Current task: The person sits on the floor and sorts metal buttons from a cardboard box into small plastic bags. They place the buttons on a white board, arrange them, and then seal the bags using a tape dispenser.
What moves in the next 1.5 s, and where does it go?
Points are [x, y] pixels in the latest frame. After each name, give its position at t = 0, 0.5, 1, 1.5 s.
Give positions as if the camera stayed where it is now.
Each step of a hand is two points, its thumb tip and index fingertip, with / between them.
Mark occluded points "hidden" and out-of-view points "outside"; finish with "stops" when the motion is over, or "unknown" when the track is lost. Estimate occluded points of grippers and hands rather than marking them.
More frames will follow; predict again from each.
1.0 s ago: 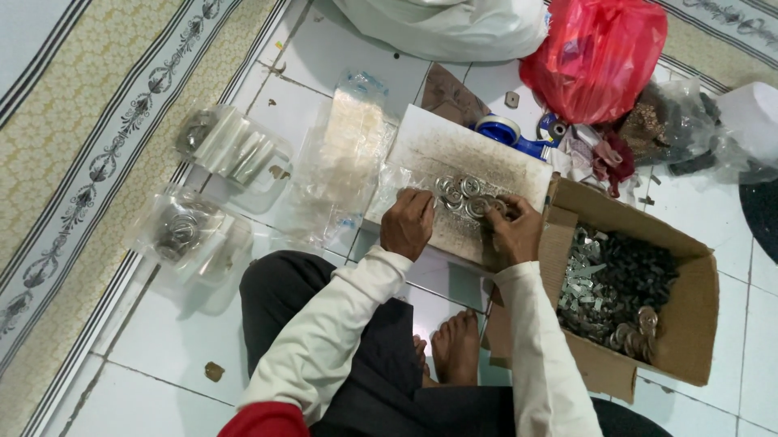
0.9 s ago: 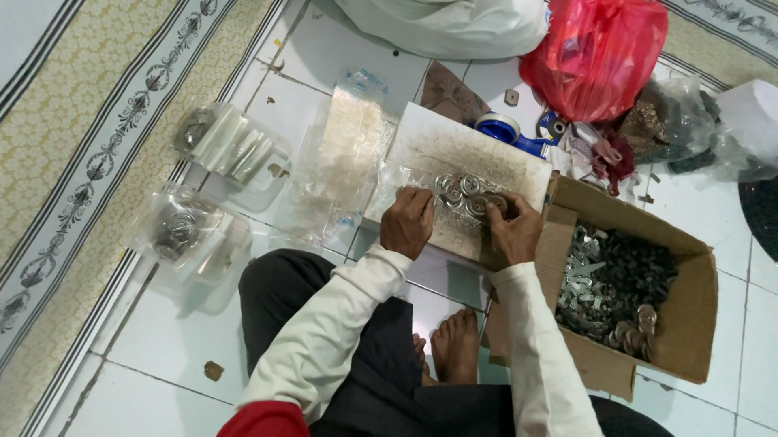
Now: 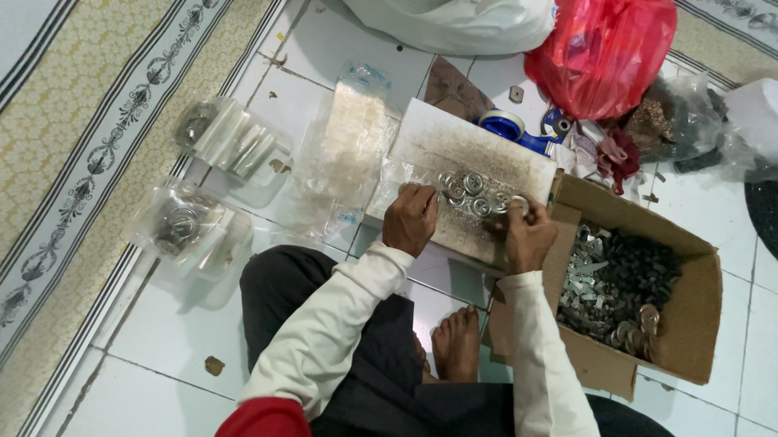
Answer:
round silver metal button: [518, 205] [449, 199] hidden hidden
right hand: [512, 202]/[521, 198] [443, 196]/[456, 195] [467, 201]/[465, 190] [478, 203]/[491, 188]

